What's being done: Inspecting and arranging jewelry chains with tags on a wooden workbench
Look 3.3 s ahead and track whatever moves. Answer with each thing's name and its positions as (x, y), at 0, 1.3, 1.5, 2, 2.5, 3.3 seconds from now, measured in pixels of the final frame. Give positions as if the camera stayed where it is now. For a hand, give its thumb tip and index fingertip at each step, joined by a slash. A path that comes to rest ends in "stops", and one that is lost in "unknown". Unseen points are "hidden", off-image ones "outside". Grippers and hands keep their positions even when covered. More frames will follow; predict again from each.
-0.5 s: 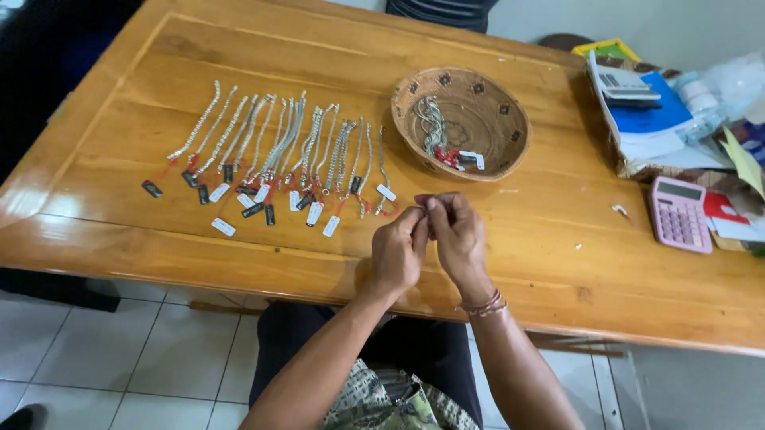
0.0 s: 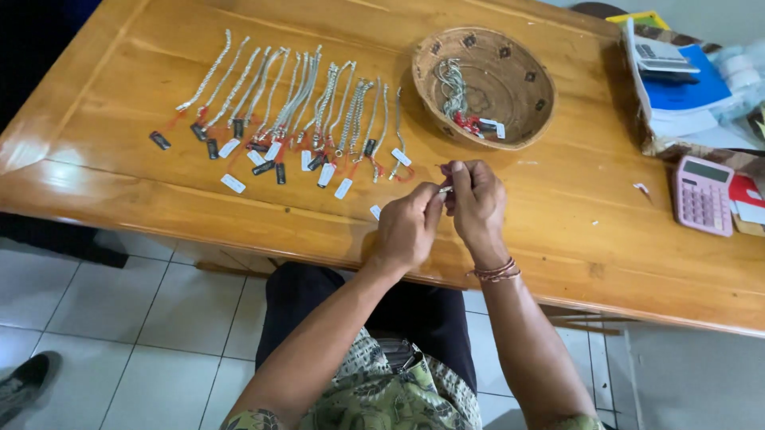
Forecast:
silver chain bracelet with white tag: (442, 191) (434, 211) (441, 209) (445, 205) (441, 209) (433, 215)
small maroon polishing cloth: (448, 179) (448, 199) (446, 198) (458, 198) (455, 201) (449, 217)
left hand: (442, 196)/(442, 202) (445, 205)/(451, 216) (454, 205)/(454, 214) (451, 208)/(453, 230) (455, 211)/(453, 228) (431, 195)/(447, 196)
right hand: (460, 166)/(448, 173) (453, 198)/(450, 198) (455, 189)/(446, 201) (466, 194)/(455, 203) (452, 205)/(452, 215) (458, 213)/(459, 212)

